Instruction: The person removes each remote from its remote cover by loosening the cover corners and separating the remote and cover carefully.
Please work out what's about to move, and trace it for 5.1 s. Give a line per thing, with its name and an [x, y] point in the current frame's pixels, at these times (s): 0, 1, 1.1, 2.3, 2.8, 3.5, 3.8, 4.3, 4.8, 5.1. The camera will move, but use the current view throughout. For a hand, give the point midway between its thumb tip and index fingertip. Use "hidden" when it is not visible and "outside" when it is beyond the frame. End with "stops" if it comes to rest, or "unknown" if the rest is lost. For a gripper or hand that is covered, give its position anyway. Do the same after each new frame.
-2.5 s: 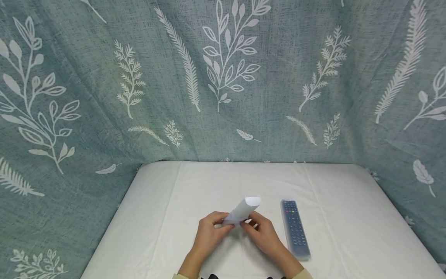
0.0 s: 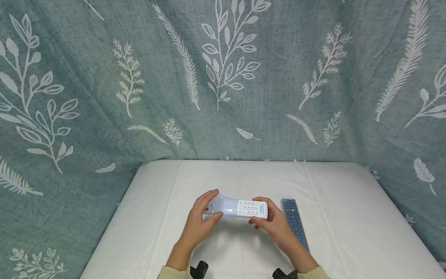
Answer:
left hand: [226, 200] [228, 211] [228, 211] [226, 213] stops

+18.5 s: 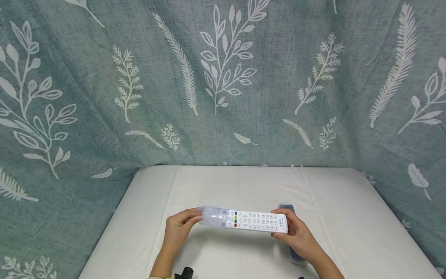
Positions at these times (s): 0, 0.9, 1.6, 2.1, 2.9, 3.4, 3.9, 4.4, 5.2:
white remote control: [254, 221] [256, 221] [258, 222] [266, 217] [257, 208] [252, 208] [247, 211] [242, 218] [239, 222]
translucent silicone remote cover: [213, 217] [213, 217] [213, 219] [205, 216] [206, 222] stops
left hand: [207, 214] [208, 214] [208, 214] [199, 213] [202, 215] [203, 218] [204, 218] [205, 211] [198, 211]
right hand: [275, 220] [277, 220] [279, 220] [287, 217] [274, 210] [266, 210] [262, 214] [256, 226] [256, 222]

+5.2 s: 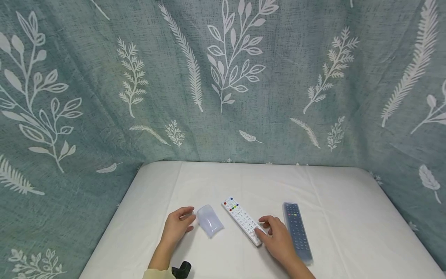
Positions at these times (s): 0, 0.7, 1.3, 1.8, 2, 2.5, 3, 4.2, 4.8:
white remote control: [242, 222] [241, 224] [235, 226] [232, 228] [230, 228] [226, 228] [227, 228] [232, 228] [233, 229]
left hand: [201, 210] [208, 210] [211, 208] [213, 206] [213, 206] [212, 202] [212, 202] [210, 204] [207, 193]
right hand: [260, 222] [252, 218] [245, 223] [240, 225] [238, 226] [232, 225] [230, 226] [238, 226] [260, 217]

